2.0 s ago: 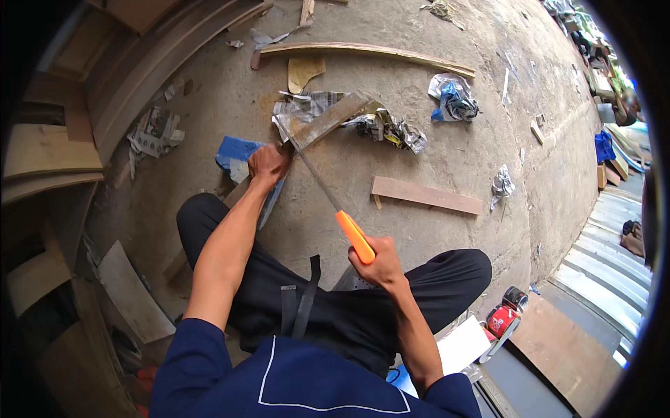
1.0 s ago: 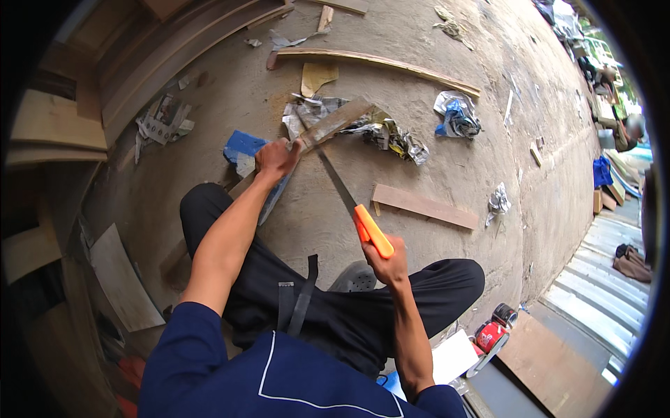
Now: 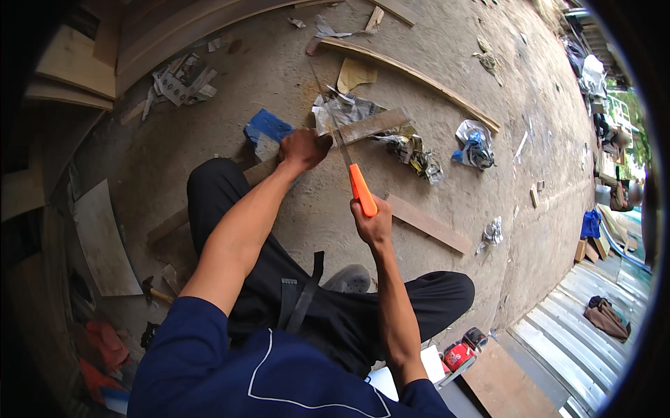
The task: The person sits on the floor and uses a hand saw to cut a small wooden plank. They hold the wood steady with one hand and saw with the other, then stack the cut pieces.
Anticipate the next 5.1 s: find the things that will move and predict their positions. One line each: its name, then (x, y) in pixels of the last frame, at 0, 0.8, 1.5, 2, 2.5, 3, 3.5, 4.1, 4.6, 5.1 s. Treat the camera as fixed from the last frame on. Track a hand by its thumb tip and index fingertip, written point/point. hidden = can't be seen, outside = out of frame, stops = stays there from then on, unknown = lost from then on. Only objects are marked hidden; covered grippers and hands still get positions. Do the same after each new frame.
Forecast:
hand saw with orange handle: (350, 162) (353, 177) (344, 151) (354, 179) (361, 172) (363, 173) (352, 172) (351, 185) (363, 221) (350, 156)
long brown wooden plank: (327, 140) (326, 139) (326, 142) (318, 143) (316, 145) (319, 144) (320, 153) (325, 154) stops
left hand: (330, 138)/(315, 142) (328, 137)/(312, 137) (321, 138)/(312, 134) (308, 136)/(296, 141) (323, 157)/(307, 139) (321, 159)/(311, 139) (323, 165)/(313, 144) (326, 165)/(316, 148) stops
right hand: (354, 203)/(357, 205) (357, 217)/(360, 220) (350, 192)/(355, 196) (359, 217)/(365, 222) (367, 218)/(373, 223) (369, 217)/(375, 222) (353, 212)/(358, 216) (350, 227)/(354, 231) (367, 268)/(371, 275) (350, 193)/(357, 201)

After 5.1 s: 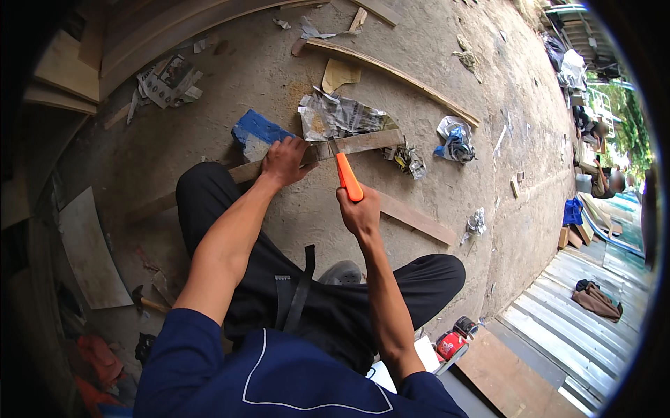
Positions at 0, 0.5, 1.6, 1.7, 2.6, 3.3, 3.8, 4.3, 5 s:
hand saw with orange handle: (339, 154) (338, 158) (343, 165) (346, 182) (341, 167) (342, 166) (336, 151) (345, 175) (348, 186)
right hand: (340, 190)/(347, 197) (343, 194)/(348, 201) (348, 205)/(355, 215) (352, 221)/(359, 229) (346, 213)/(351, 218) (345, 206)/(352, 212) (342, 188)/(349, 195) (350, 214)/(358, 220) (351, 227)/(356, 231)

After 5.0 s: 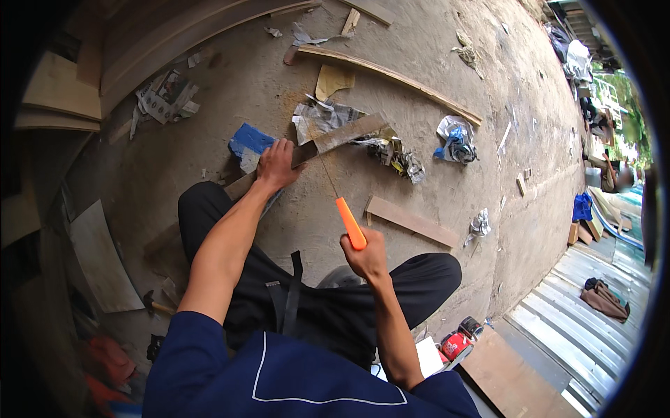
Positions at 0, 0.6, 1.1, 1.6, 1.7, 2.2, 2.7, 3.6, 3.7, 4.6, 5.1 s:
hand saw with orange handle: (339, 198) (323, 167) (325, 166) (322, 152) (335, 179) (343, 200) (347, 202) (348, 206) (347, 203) (349, 206) (333, 175)
right hand: (343, 238)/(348, 241) (328, 210)/(336, 212) (329, 201)/(337, 204) (326, 185)/(335, 191) (340, 218)/(347, 221) (347, 239)/(352, 242) (353, 242)/(358, 246) (353, 243)/(356, 244) (352, 242)/(356, 242) (353, 246)/(357, 247) (341, 213)/(348, 217)

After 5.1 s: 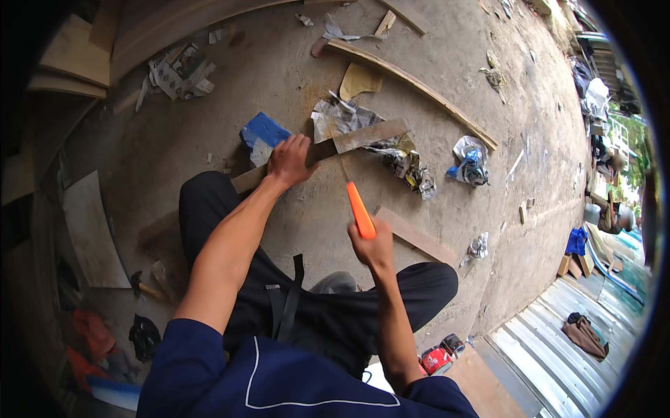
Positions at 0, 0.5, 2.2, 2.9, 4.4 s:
hand saw with orange handle: (349, 183) (348, 171) (366, 222) (341, 155) (364, 214)
right hand: (351, 224)/(357, 229) (350, 212)/(357, 216) (366, 255)/(368, 256) (345, 193)/(353, 200) (364, 254)/(368, 256)

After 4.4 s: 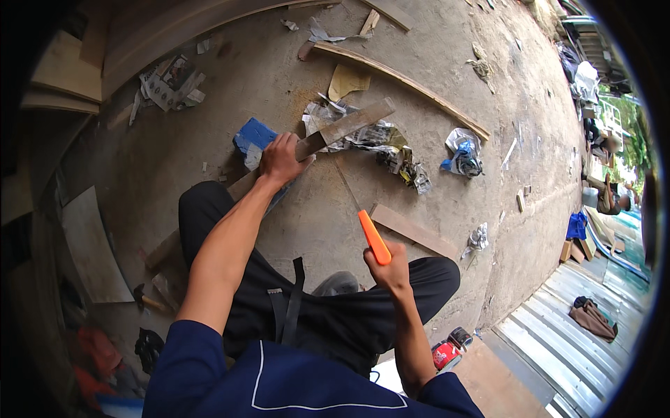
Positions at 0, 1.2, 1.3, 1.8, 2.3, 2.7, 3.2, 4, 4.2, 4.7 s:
hand saw with orange handle: (361, 211) (335, 155) (353, 189) (352, 188) (353, 188) (358, 194) (349, 175) (364, 201) (335, 152) (335, 153)
right hand: (364, 251)/(368, 253) (344, 195)/(352, 199) (360, 231)/(366, 232) (356, 224)/(364, 225) (359, 229)/(364, 227) (366, 237)/(372, 238) (359, 217)/(368, 220) (370, 237)/(378, 241) (345, 188)/(354, 193) (344, 190)/(355, 197)

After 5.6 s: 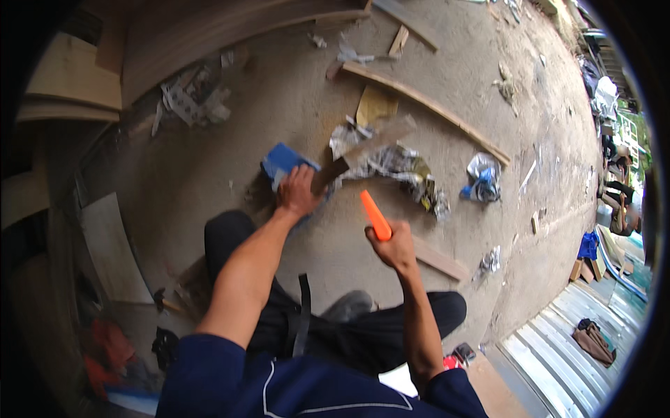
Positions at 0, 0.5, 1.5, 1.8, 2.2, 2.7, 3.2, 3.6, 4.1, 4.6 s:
hand saw with orange handle: (363, 192) (357, 187) (356, 194) (358, 183) (371, 202) (373, 202) (423, 285) (434, 244) (448, 246) (441, 244)
long brown wooden plank: (322, 179) (318, 177) (316, 172) (318, 171) (313, 168) (314, 168) (313, 166) (320, 156) (335, 169) (340, 186)
left hand: (323, 188)/(313, 175) (321, 186)/(310, 176) (319, 184)/(308, 172) (322, 185)/(311, 173) (318, 180)/(306, 170) (319, 179)/(307, 169) (317, 179)/(305, 164) (340, 160)/(318, 142) (350, 180)/(337, 155) (343, 198)/(342, 175)
right hand: (368, 228)/(377, 233) (365, 222)/(373, 226) (364, 230)/(372, 231) (367, 219)/(374, 219) (383, 241)/(389, 240) (384, 236)/(388, 235) (434, 316)/(437, 313) (427, 279)/(427, 279) (439, 278)/(436, 281) (433, 277)/(431, 280)

